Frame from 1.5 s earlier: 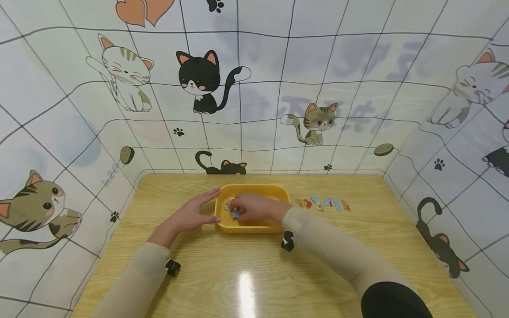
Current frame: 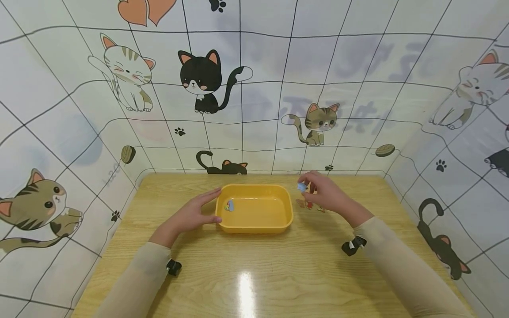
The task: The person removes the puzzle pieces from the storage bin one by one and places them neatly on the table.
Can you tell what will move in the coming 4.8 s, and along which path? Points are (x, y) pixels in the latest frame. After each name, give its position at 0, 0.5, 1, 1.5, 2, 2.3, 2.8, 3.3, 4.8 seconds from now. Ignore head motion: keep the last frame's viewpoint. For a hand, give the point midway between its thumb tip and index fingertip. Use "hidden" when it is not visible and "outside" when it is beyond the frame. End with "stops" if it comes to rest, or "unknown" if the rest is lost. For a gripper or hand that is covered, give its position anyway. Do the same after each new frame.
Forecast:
light blue puzzle piece: (301, 187) (326, 187) (346, 188) (354, 199) (357, 205) (356, 206) (356, 205) hidden (356, 206)
right hand: (303, 189) (327, 188) (347, 189) (355, 199) (358, 206) (357, 205) (357, 205) (335, 189) (235, 203)

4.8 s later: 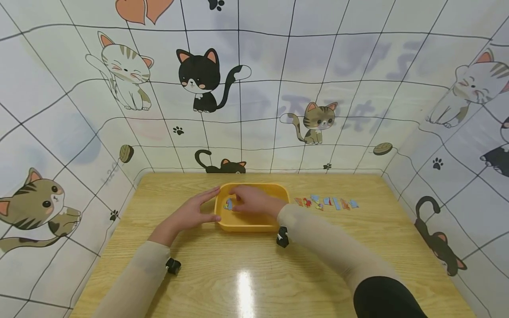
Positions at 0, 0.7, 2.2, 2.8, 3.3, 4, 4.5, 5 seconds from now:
blue and yellow puzzle piece: (229, 204) (229, 205) (252, 191) (274, 183) (297, 180) (323, 180) (343, 183) (357, 189)
right hand: (234, 202) (233, 208) (256, 192) (277, 184) (300, 181) (326, 180) (346, 183) (360, 189)

